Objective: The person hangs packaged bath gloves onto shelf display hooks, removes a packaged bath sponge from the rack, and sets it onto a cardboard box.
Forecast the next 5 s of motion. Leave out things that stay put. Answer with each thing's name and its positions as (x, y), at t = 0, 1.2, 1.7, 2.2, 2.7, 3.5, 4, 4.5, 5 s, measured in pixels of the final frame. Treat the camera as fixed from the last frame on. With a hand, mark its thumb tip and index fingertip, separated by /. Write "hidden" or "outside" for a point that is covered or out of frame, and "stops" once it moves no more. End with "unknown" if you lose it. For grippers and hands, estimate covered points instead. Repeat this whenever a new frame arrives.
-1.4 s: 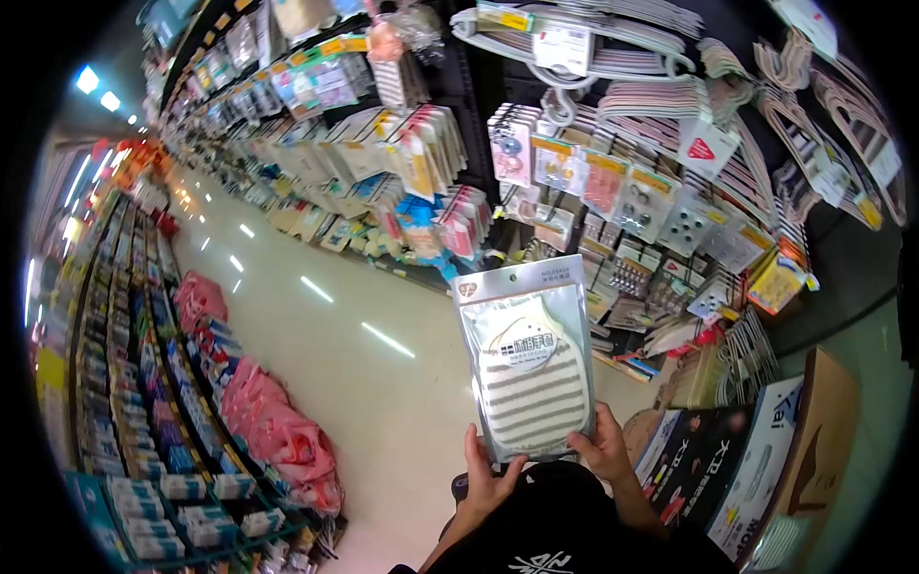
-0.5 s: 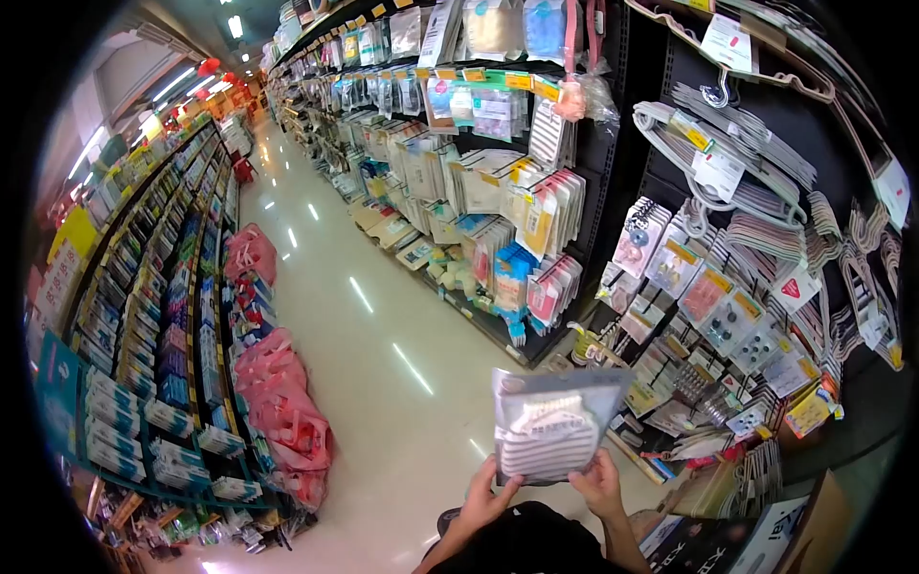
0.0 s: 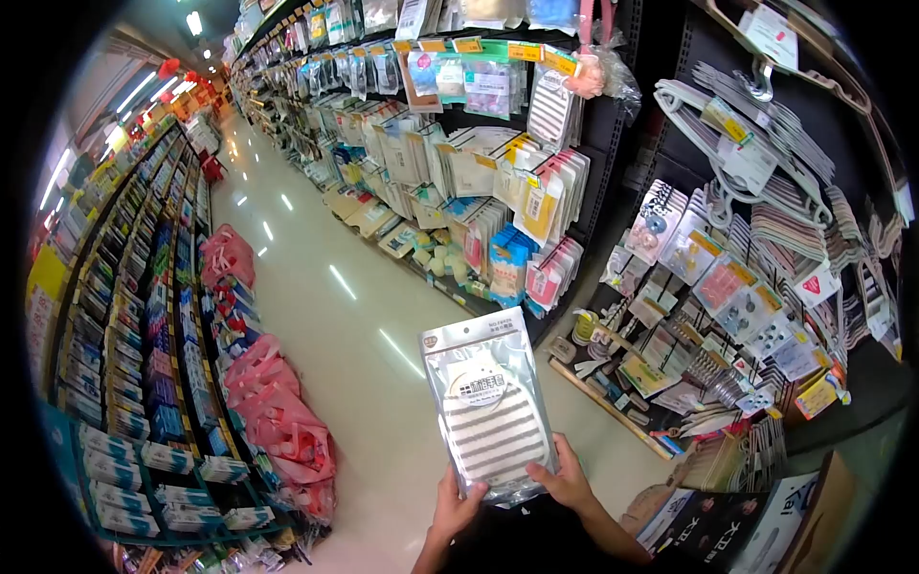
packaged striped bath glove: (490, 409) (577, 277) (521, 241) (466, 226) (503, 186) (522, 148) (517, 146) (522, 147) (535, 143)
left hand: (486, 480)/(470, 455) (596, 339)/(570, 322) (515, 298)/(504, 277) (435, 272)/(444, 263) (463, 236)/(463, 219) (508, 185)/(497, 172) (504, 164)/(495, 151) (500, 157)/(497, 142) (497, 157)/(495, 145)
right hand: (528, 466)/(534, 437) (623, 305)/(614, 302) (551, 271)/(551, 266) (482, 255)/(489, 255) (507, 215)/(515, 215) (541, 171)/(548, 166) (535, 162)/(543, 156) (531, 152)/(539, 153) (529, 148)/(538, 148)

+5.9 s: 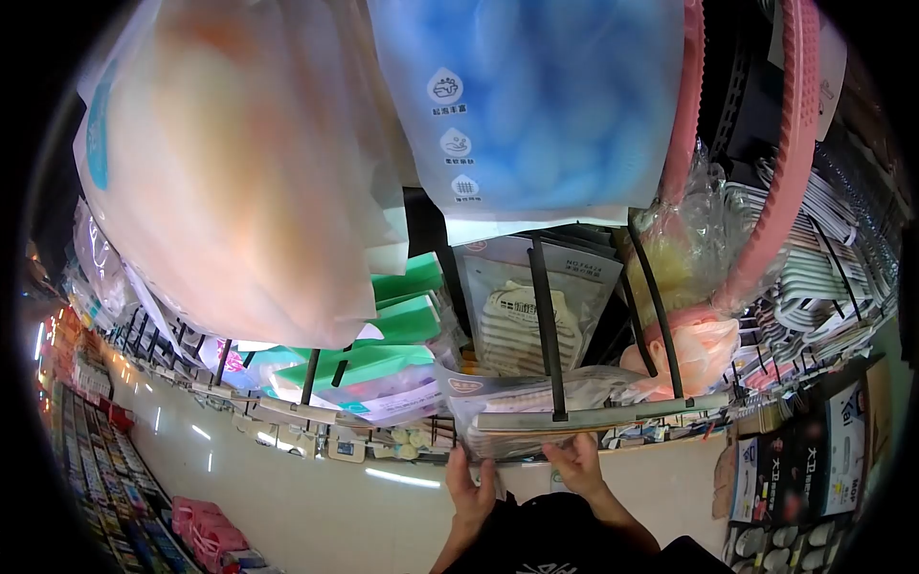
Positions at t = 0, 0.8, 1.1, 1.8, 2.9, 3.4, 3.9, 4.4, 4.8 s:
packaged striped bath glove: (531, 405) (536, 403) (528, 406) (528, 402) (531, 329) (512, 321) stops
left hand: (485, 461)/(467, 441) (493, 456)/(473, 435) (493, 454)/(473, 435) (493, 453)/(476, 434) (520, 447)/(483, 415) outside outside outside outside
right hand: (545, 449)/(550, 430) (551, 445)/(553, 424) (544, 445)/(546, 424) (548, 433)/(554, 406) (559, 425)/(574, 392) (589, 459)/(600, 428) (612, 485)/(622, 467) (573, 534)/(584, 521) (594, 565)/(604, 554)

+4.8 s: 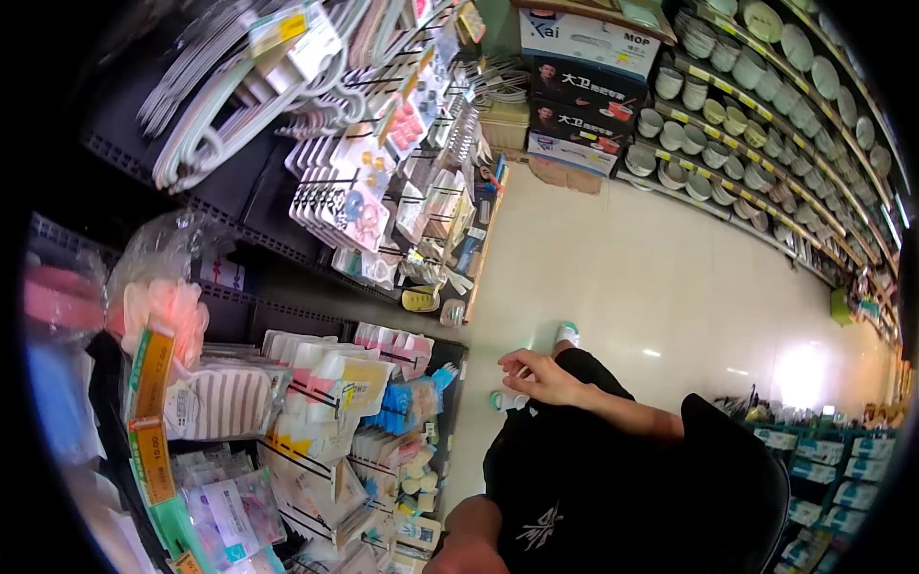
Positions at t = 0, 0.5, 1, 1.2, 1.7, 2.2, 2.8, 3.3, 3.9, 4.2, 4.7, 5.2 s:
packaged striped bath glove: (642, 11) (642, 11) (642, 11) (642, 11) (642, 11) (642, 11) (642, 11) (642, 11) (642, 11) (642, 11) (639, 11) outside
left hand: outside (693, 549)/(694, 533) (780, 346)/(786, 281) (699, 265)/(692, 264) (665, 247)/(655, 265) (641, 192)/(635, 201) (600, 166)/(595, 170) (669, 139)/(663, 141) (700, 117)/(700, 118) (679, 81)/(678, 81) (632, 8)/(622, 4) outside
right hand: (508, 382)/(504, 364) (571, 320)/(566, 304) (645, 257)/(639, 247) (667, 244)/(662, 235) (650, 224)/(649, 216) (625, 194)/(632, 189) (623, 180)/(614, 181) (685, 144)/(675, 150) (713, 124)/(707, 126) (692, 93)/(689, 95) (655, 12)/(664, 14) outside

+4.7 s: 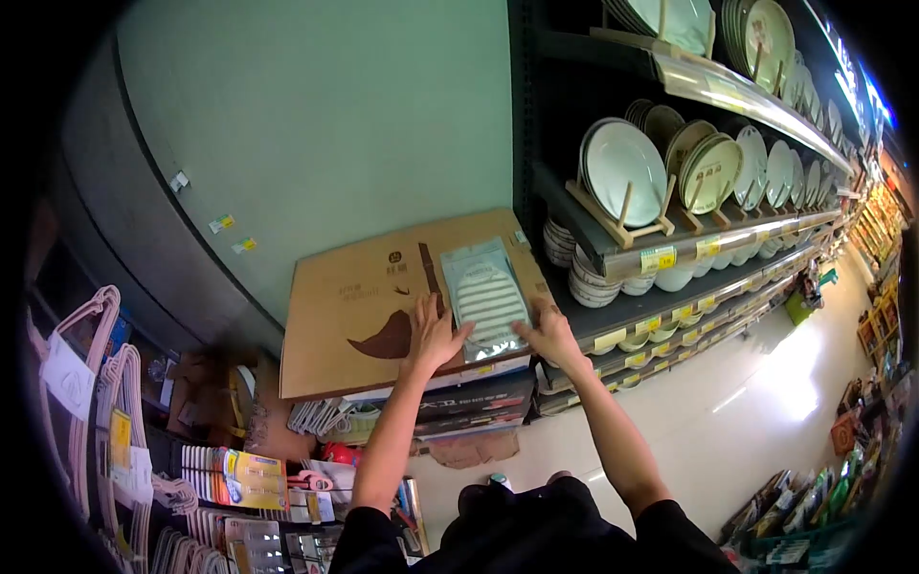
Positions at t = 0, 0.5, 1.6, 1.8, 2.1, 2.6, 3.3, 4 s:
packaged striped bath glove: (485, 298) (443, 228) (417, 218) stops
left hand: (471, 326)/(450, 311) (415, 269)/(405, 250) (389, 261)/(380, 242) (391, 260)/(380, 243) (392, 262)/(380, 243) (396, 260)/(382, 242) (392, 260)/(383, 243) (389, 258)/(386, 241)
right hand: (516, 322)/(534, 300) (455, 271)/(470, 240) (440, 247)/(445, 223) (442, 248)/(449, 223) (445, 249)/(452, 222) (445, 247)/(454, 220) (444, 250)/(450, 229) (445, 249)/(452, 229)

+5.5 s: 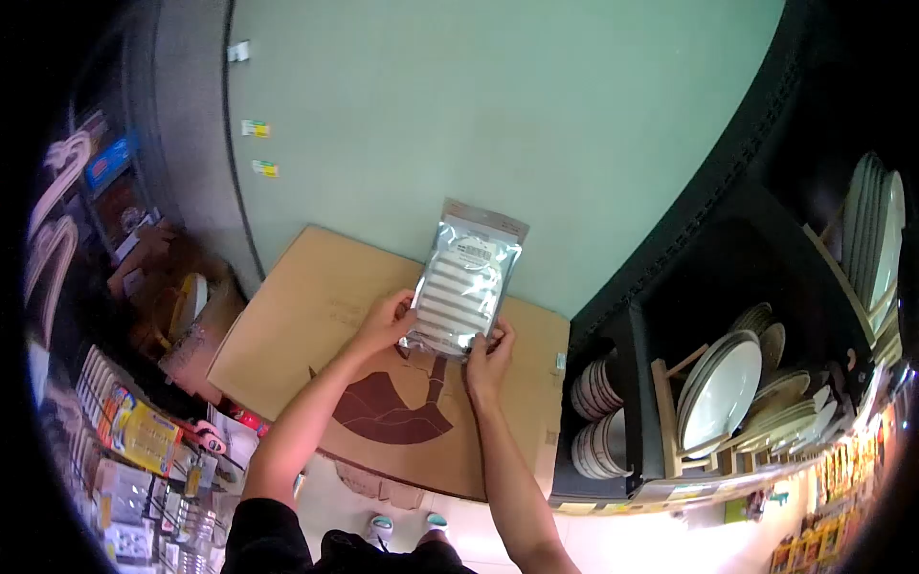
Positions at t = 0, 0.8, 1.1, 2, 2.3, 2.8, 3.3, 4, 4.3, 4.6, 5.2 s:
packaged striped bath glove: (462, 283) (459, 326) (404, 514) outside outside outside hidden hidden hidden hidden hidden
left hand: (414, 314)/(420, 301) (411, 410)/(382, 362) outside outside outside unknown
right hand: (479, 335)/(496, 319) (484, 409)/(505, 380) outside/(468, 554) outside outside outside unknown

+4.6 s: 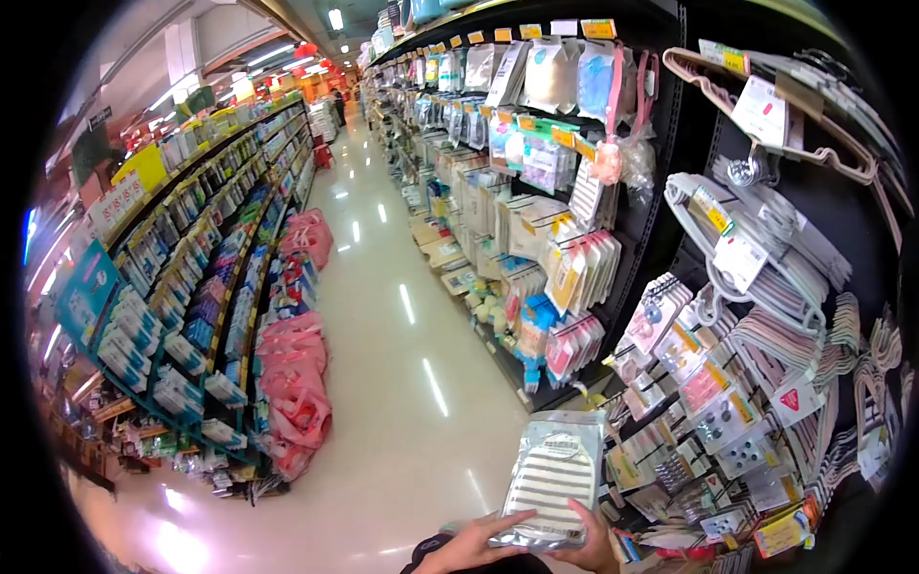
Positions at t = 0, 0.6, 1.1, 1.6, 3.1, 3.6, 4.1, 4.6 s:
packaged striped bath glove: (553, 479) (547, 448) (477, 404) (344, 367) (415, 278) (449, 258) (444, 240) (450, 241)
left hand: (524, 550)/(535, 511) (517, 521)/(528, 481) (448, 475)/(451, 434) (339, 437)/(329, 407) (452, 312)/(427, 294) (456, 301)/(444, 283) (424, 288)/(413, 264) (405, 290)/(409, 274)
right hand: (544, 554)/(568, 502) (539, 529)/(565, 482) (468, 487)/(498, 447) (359, 440)/(368, 406) (470, 320)/(455, 292) (471, 296)/(470, 270) (440, 267)/(450, 251) (430, 264)/(443, 252)

